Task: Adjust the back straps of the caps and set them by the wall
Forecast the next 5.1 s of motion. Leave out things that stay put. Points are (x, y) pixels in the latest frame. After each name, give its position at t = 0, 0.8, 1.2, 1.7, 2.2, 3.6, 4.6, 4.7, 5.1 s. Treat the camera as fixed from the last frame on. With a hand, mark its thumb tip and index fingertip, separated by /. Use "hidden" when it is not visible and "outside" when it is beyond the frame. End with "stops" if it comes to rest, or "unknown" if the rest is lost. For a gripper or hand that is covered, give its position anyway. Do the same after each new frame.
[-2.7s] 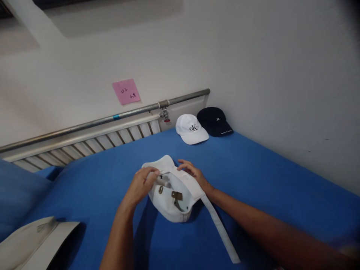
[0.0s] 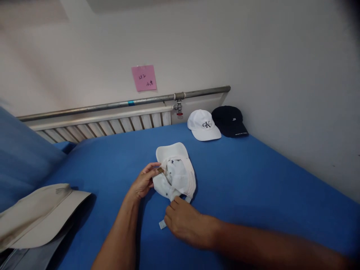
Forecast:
right hand: (172, 221)/(172, 222) (176, 216)/(175, 217) (176, 209)/(171, 212) (170, 164)/(173, 165) (169, 168)/(170, 167) (169, 174)/(169, 172) stops

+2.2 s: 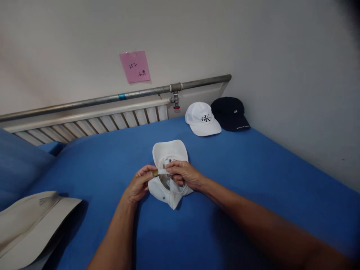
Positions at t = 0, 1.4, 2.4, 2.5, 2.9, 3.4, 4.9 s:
left hand: (156, 172)/(156, 171) (159, 172)/(158, 172) (159, 171)/(158, 172) (159, 171)/(159, 172) (160, 172)/(159, 172) (161, 171)/(159, 171) (164, 177)/(161, 170)

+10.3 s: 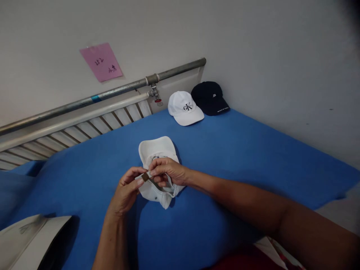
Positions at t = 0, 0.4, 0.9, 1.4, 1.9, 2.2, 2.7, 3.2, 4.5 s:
left hand: (144, 178)/(143, 172) (150, 176)/(146, 175) (150, 174)/(149, 171) (148, 173)/(149, 173) (146, 174)/(145, 173) (144, 174)/(142, 173) (144, 178)/(143, 175) (147, 180)/(146, 178) (148, 182)/(145, 179)
right hand: (151, 174)/(151, 170) (151, 175)/(151, 172) (152, 174)/(153, 170) (151, 175)/(152, 171) (153, 174)/(151, 169) (155, 172)/(151, 167) (157, 174)/(152, 167) (155, 178)/(152, 170) (155, 185)/(152, 176)

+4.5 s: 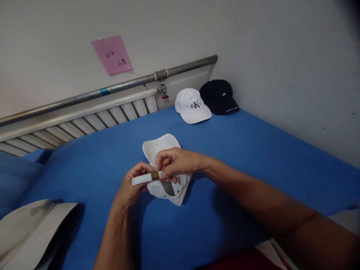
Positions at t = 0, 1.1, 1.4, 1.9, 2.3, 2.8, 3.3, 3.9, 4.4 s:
white cap with brass buckle: (166, 170) (170, 173) (169, 174) (168, 174) (167, 174) (167, 175) (169, 176) stops
left hand: (155, 175)/(151, 173) (157, 180)/(161, 170) (155, 179)/(158, 172) (155, 174)/(152, 180) (155, 175)/(151, 181) (156, 174)/(155, 174) (162, 193)/(165, 190) (161, 181)/(166, 175) (159, 174)/(156, 168)
right hand: (163, 178)/(160, 169) (173, 175)/(173, 172) (171, 175)/(173, 173) (166, 173)/(171, 171) (163, 172)/(170, 170) (163, 179)/(160, 172) (169, 183)/(169, 182) (172, 175)/(171, 174) (168, 172)/(167, 172)

